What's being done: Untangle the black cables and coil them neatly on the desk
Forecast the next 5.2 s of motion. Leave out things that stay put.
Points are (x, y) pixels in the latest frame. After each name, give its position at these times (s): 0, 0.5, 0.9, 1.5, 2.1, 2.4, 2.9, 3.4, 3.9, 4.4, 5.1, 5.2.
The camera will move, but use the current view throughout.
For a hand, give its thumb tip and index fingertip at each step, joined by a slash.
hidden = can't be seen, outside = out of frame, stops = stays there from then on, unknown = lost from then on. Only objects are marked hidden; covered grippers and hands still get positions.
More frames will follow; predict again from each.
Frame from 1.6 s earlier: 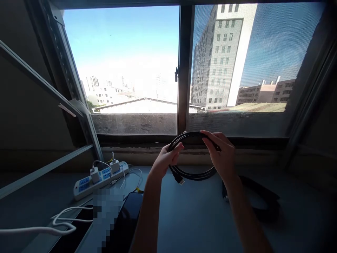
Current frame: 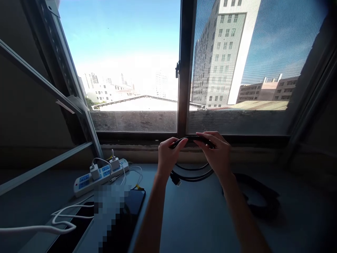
black HDMI cable: (193, 160) (193, 163) (195, 162) (195, 163) (198, 164) (198, 164) (195, 161) (196, 163) (198, 152) (206, 151) (204, 153) (203, 154)
left hand: (187, 139)/(183, 150) (187, 142)/(181, 156) (190, 140)/(184, 158) (180, 134)/(172, 154) (184, 135)/(183, 154) (186, 136)/(184, 153) (180, 152)/(176, 156) (182, 153)/(176, 156) (183, 147)/(171, 150) (195, 149)/(180, 152) (190, 143)/(182, 153) (189, 143)/(182, 153)
right hand: (196, 141)/(196, 135) (197, 140)/(196, 137) (197, 143)/(202, 148) (193, 154)/(198, 130) (198, 147)/(201, 142) (203, 142)/(207, 137) (197, 148)/(203, 136) (199, 147)/(199, 143) (216, 136)/(209, 128) (223, 133)/(221, 122) (206, 143)/(223, 120) (205, 144)/(212, 127)

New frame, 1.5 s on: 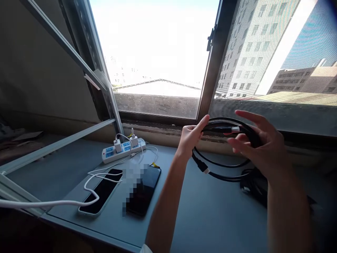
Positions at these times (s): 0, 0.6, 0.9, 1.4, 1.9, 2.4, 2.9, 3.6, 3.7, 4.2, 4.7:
black HDMI cable: (225, 149) (228, 151) (227, 151) (222, 147) (224, 149) (231, 137) (242, 138) (237, 140) (235, 141) (210, 154) (196, 166)
left hand: (209, 116)/(196, 137) (213, 118)/(208, 138) (217, 119)/(211, 137) (205, 136)/(200, 139) (208, 137)/(202, 139) (210, 130)/(196, 132) (226, 134)/(208, 135) (221, 127)/(209, 137) (219, 126)/(209, 137) (199, 140)/(195, 146) (188, 152)/(185, 153)
right hand: (226, 138)/(234, 113) (231, 133)/(235, 127) (237, 127)/(244, 122) (227, 134)/(236, 121) (231, 133)/(230, 129) (265, 120)/(251, 110) (275, 117)/(272, 103) (240, 129)/(273, 101) (238, 130)/(252, 110) (213, 137)/(212, 130) (202, 157)/(202, 150)

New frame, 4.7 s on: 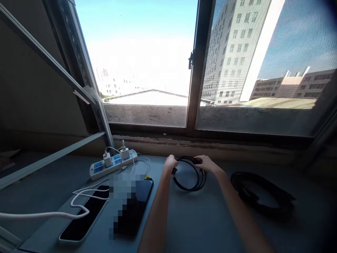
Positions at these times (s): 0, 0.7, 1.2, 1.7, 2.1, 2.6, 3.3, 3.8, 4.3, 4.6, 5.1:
black HDMI cable: (189, 174) (189, 167) (188, 165) (189, 163) (193, 159) (195, 153) (206, 143) (198, 153) (194, 154) (194, 153) (206, 162)
left hand: (180, 161)/(178, 162) (192, 147)/(181, 153) (197, 149)/(187, 153) (189, 144)/(184, 150) (185, 137)/(186, 145) (183, 133)/(184, 142) (186, 126)/(189, 137) (193, 132)/(193, 142) (195, 134)/(196, 145) (197, 134)/(197, 146) (201, 139)/(195, 149)
right hand: (194, 165)/(193, 158) (193, 162)/(193, 152) (194, 154)/(190, 150) (193, 149)/(192, 142) (196, 144)/(195, 138) (198, 142)/(199, 134) (220, 132)/(225, 147) (204, 138)/(205, 134) (206, 138)/(209, 138) (203, 141)/(206, 136) (205, 141)/(207, 145)

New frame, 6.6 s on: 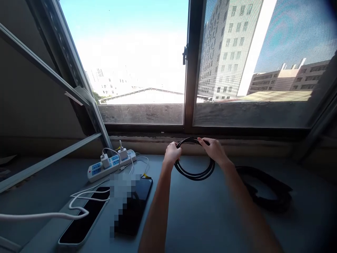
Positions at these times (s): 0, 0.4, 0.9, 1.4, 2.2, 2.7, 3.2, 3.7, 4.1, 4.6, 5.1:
black HDMI cable: (194, 159) (189, 175) (188, 175) (189, 175) (187, 172) (185, 169) stops
black HDMI cable: (262, 186) (262, 186) (262, 186) (262, 186) (260, 181) (264, 179) (241, 164) (207, 158) (200, 141) (194, 136) (197, 137)
left hand: (183, 149)/(181, 149) (177, 166)/(175, 168) (175, 153)/(171, 157) (188, 168)/(181, 170) (206, 183)/(203, 178) (209, 176)/(204, 174) (234, 149)/(239, 157) (210, 133)/(221, 141) (188, 133)/(201, 134) (167, 122)/(173, 129) (158, 124)/(165, 136)
right hand: (198, 140)/(198, 144) (199, 170)/(195, 161) (209, 164)/(215, 156) (233, 167)/(243, 165) (241, 169)/(240, 166) (254, 167)/(248, 162) (243, 154)/(234, 145) (219, 146)/(210, 131) (229, 130)/(224, 131) (246, 118)/(242, 124) (267, 118)/(266, 122)

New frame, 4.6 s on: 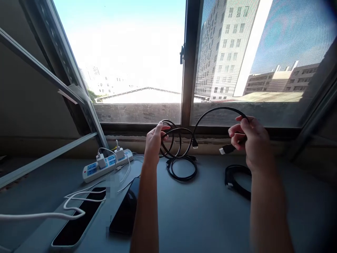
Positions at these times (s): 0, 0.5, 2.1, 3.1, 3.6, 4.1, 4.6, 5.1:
black HDMI cable: (190, 136) (193, 137) (193, 131) (198, 131) (184, 138) (187, 147) (190, 143) (189, 144)
left hand: (164, 121)/(170, 129) (155, 123)/(162, 135) unknown
right hand: (240, 118)/(236, 123) (260, 118)/(260, 121) (258, 114)/(243, 124) (260, 120)/(248, 121) (197, 138)/(200, 139) (197, 135)/(204, 145) (198, 133)/(200, 129) (186, 143)/(186, 132)

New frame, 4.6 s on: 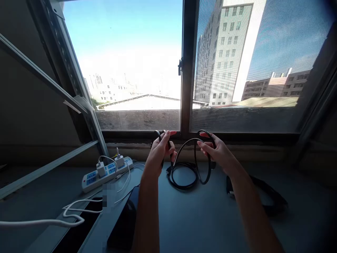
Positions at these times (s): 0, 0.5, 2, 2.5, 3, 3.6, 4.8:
black HDMI cable: (189, 152) (188, 153) (187, 165) (189, 160) (196, 174) (198, 179) (200, 185)
left hand: (171, 131)/(179, 132) (185, 133)/(190, 143) (185, 140)/(194, 148) (172, 130)/(184, 139) (178, 139)/(189, 151) (184, 145)/(195, 169) (205, 154)/(206, 154)
right hand: (196, 141)/(199, 136) (185, 150)/(186, 139) (192, 147)/(192, 140) (196, 143)/(196, 132) (203, 149)/(200, 151) (191, 152)/(186, 142) (197, 154)/(185, 144)

